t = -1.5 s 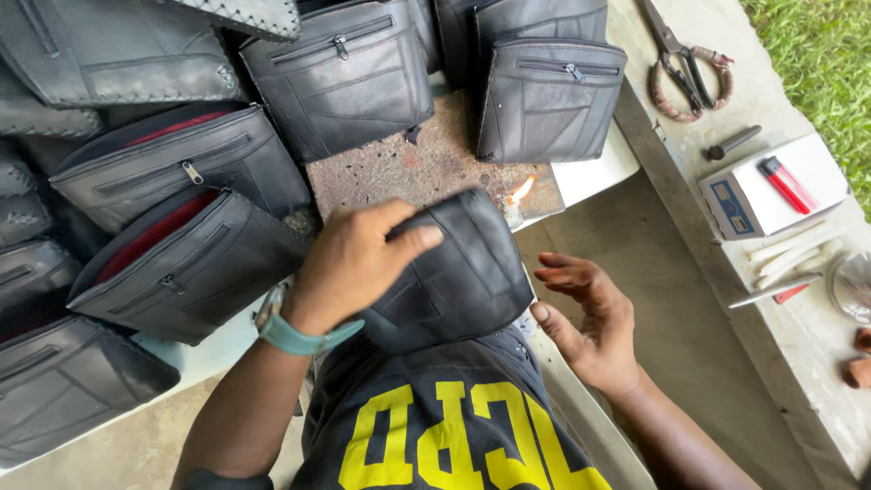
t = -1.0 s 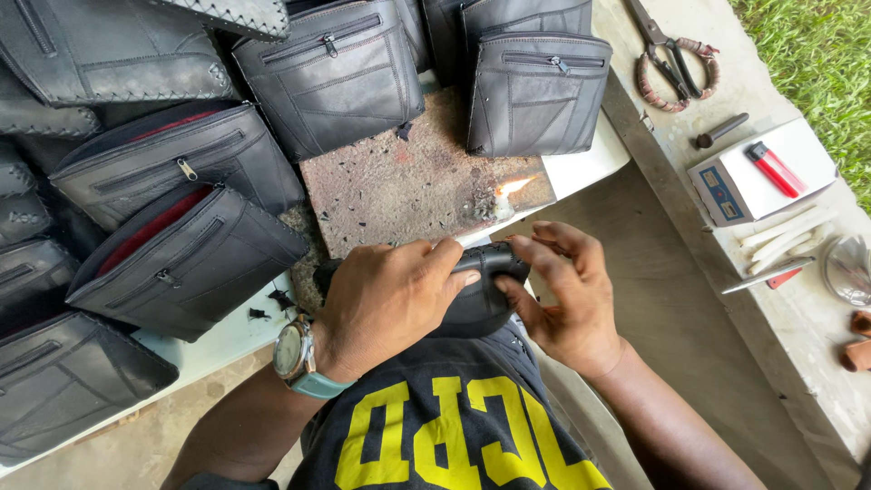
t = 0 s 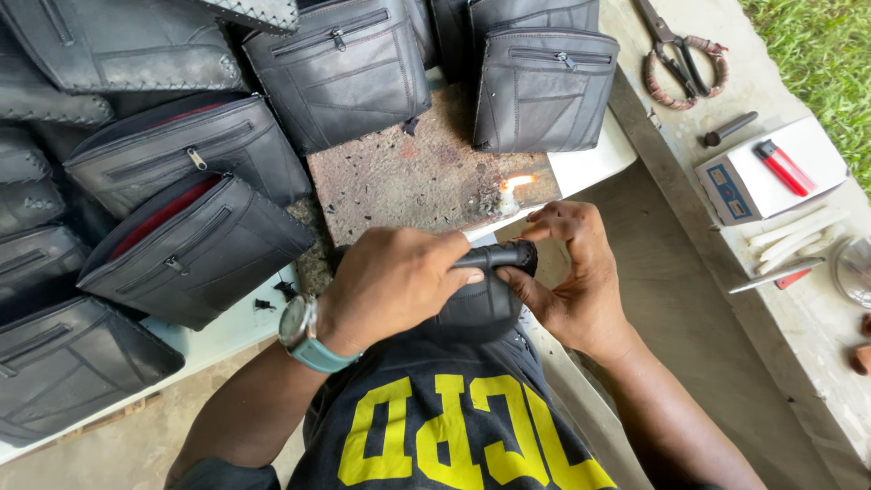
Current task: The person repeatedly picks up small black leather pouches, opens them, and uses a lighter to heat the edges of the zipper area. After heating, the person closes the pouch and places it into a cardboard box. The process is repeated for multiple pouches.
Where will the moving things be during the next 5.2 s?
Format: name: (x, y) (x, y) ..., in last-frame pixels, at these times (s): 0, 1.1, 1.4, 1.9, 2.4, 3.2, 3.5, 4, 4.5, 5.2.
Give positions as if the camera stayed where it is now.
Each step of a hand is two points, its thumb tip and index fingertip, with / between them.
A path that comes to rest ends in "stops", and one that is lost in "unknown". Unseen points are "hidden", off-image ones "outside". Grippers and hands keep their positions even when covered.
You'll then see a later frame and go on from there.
black leather zip pouch: (470, 289) (457, 267) (455, 287) (463, 268) (448, 254) (409, 277) (408, 249) (404, 261) (421, 262) (382, 173)
left hand: (481, 278)/(456, 261) (446, 216)/(425, 214) (467, 253)/(443, 239) (459, 214)/(449, 190) (425, 200)/(419, 185) (382, 230)/(448, 235) (260, 234)/(337, 199) (208, 283)/(345, 200) (345, 261)/(369, 204) (318, 218)/(269, 169)
right hand: (502, 274)/(531, 239) (604, 244)/(524, 233) (519, 287)/(535, 215) (605, 239)/(525, 225) (624, 285)/(551, 262) (465, 269)/(500, 204) (463, 245)/(497, 191) (442, 246)/(436, 204) (474, 230)/(445, 226) (602, 172)/(583, 4)

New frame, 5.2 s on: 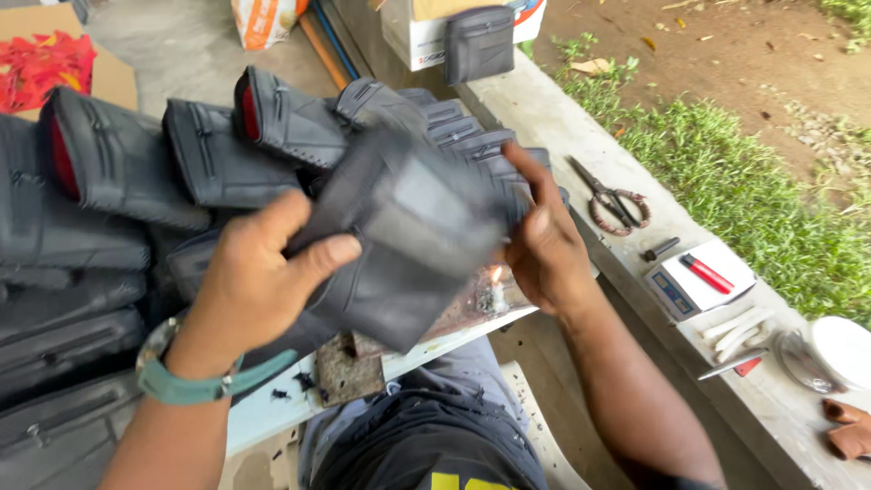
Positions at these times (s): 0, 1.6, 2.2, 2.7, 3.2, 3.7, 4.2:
black leather zip pouch: (401, 234) (508, 54) (509, 63) (519, 55) (504, 69) stops
black leather zip pouch: (514, 219) (514, 219) (514, 219) (514, 219) (514, 219) (514, 219) (532, 220)
left hand: (364, 257)/(335, 237) (486, 68)/(472, 53) (487, 69)/(469, 58) (499, 54)/(478, 45) (445, 43)/(437, 36) (446, 288)/(437, 272) (448, 321)/(440, 304)
right hand: (514, 223)/(501, 158) (704, 290)/(722, 291) unknown

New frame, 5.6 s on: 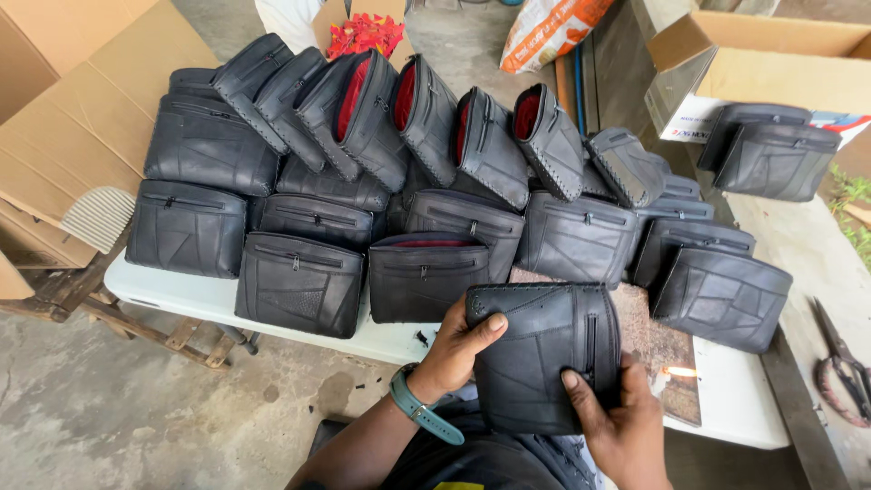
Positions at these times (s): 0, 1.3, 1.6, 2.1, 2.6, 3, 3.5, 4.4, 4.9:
black leather zip pouch: (544, 357) (544, 336) (551, 341) (534, 337) (532, 337) (524, 334) (550, 361) (557, 459) (562, 453)
left hand: (504, 318)/(513, 304) (530, 300)/(530, 285) (524, 283)/(548, 277) (486, 267)/(510, 270) (499, 272)/(524, 262) (491, 263)/(505, 260) (498, 344)/(523, 328) (550, 385)/(558, 348) (587, 422)/(601, 407)
right hand: (571, 377)/(600, 357) (587, 361)/(618, 333) (571, 350)/(605, 319) (596, 373)/(596, 323) (550, 377)/(581, 330) (560, 387)/(575, 328) (573, 370)/(588, 350) (610, 479)/(602, 451) (616, 448)/(614, 427)

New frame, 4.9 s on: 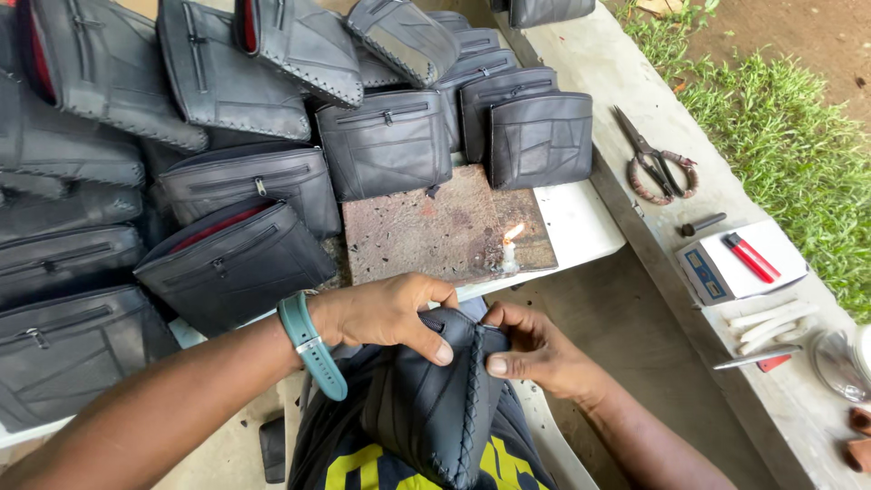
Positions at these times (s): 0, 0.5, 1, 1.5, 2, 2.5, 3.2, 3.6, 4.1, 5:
black leather zip pouch: (442, 395) (447, 390) (478, 375) (492, 379) (491, 366) (513, 345) (526, 330) stops
left hand: (446, 363)/(462, 332) (458, 338)/(454, 319) (479, 325)/(481, 320) (495, 351)/(498, 343) (490, 336)/(497, 324) (502, 304)/(502, 287) (497, 295)/(506, 275) (499, 289)/(505, 269) (499, 291)/(505, 270) (499, 297)/(502, 275)
right hand: (485, 365)/(482, 341) (477, 352)/(494, 351) (503, 344)/(528, 348) (519, 352)/(516, 318) (519, 341)/(537, 321) (525, 302)/(550, 318) (531, 286)/(546, 304) (532, 280)/(549, 296) (534, 278)/(554, 292) (532, 276)/(557, 288)

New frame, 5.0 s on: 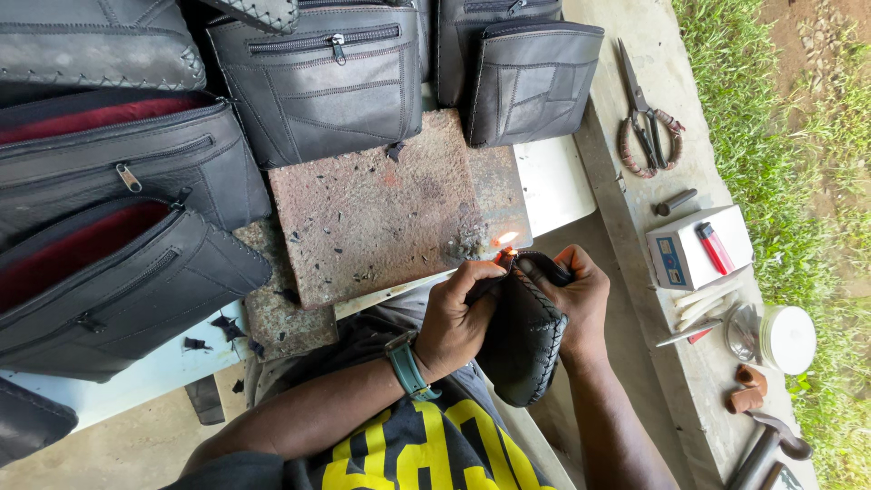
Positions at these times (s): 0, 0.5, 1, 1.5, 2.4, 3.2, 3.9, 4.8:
black leather zip pouch: (520, 331) (527, 334) (524, 329) (517, 329) (518, 329) (409, 417) (429, 433) (373, 436)
left hand: (490, 294)/(501, 274) (501, 292)/(509, 276) (500, 287)/(506, 272) (488, 292)/(497, 274) (492, 289)/(497, 272) (410, 395)/(408, 396) (428, 391)/(437, 346) (328, 387)/(344, 350)
right hand: (524, 262)/(553, 283) (532, 266)/(557, 285) (533, 263)/(561, 285) (522, 262)/(549, 283) (525, 261)/(551, 280) (458, 422)/(474, 359) (469, 400)/(456, 363) (459, 388)/(445, 375)

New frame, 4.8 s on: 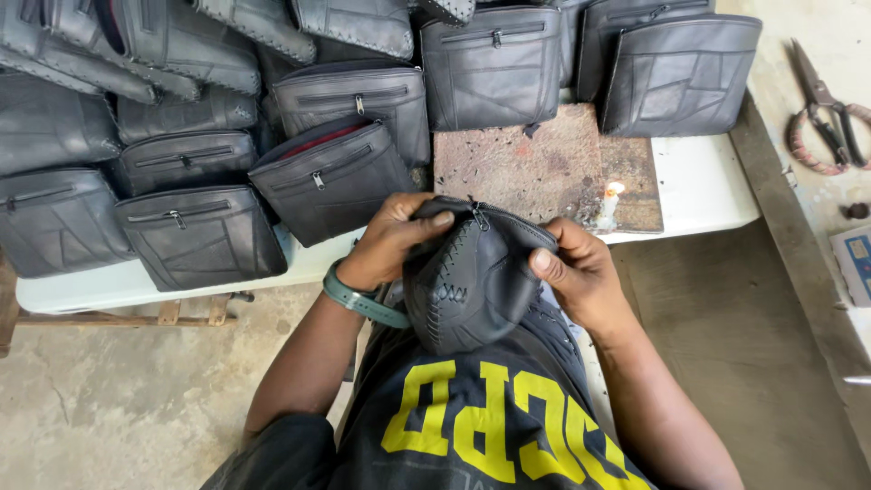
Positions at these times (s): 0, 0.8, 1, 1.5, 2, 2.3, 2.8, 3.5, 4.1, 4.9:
black leather zip pouch: (470, 275) (529, 198) (524, 203) (522, 242) (540, 239) (581, 273) (638, 295) (670, 317) (672, 340) (631, 378)
left hand: (447, 217)/(463, 206) (451, 188)/(467, 155) (444, 189)/(457, 161) (456, 278)/(487, 257) (466, 252)/(478, 228) (521, 268)/(518, 212) (619, 292)/(621, 212) (623, 301)/(637, 231) (611, 304)/(609, 248) (612, 328)/(609, 280)
right hand: (543, 252)/(536, 250) (620, 232)/(555, 215) (572, 278)/(564, 218) (583, 291)/(578, 214) (595, 346)/(627, 252) (596, 357)/(619, 293) (606, 364)/(636, 304) (683, 404)/(705, 351) (723, 403)/(726, 341) (714, 413)/(683, 351)

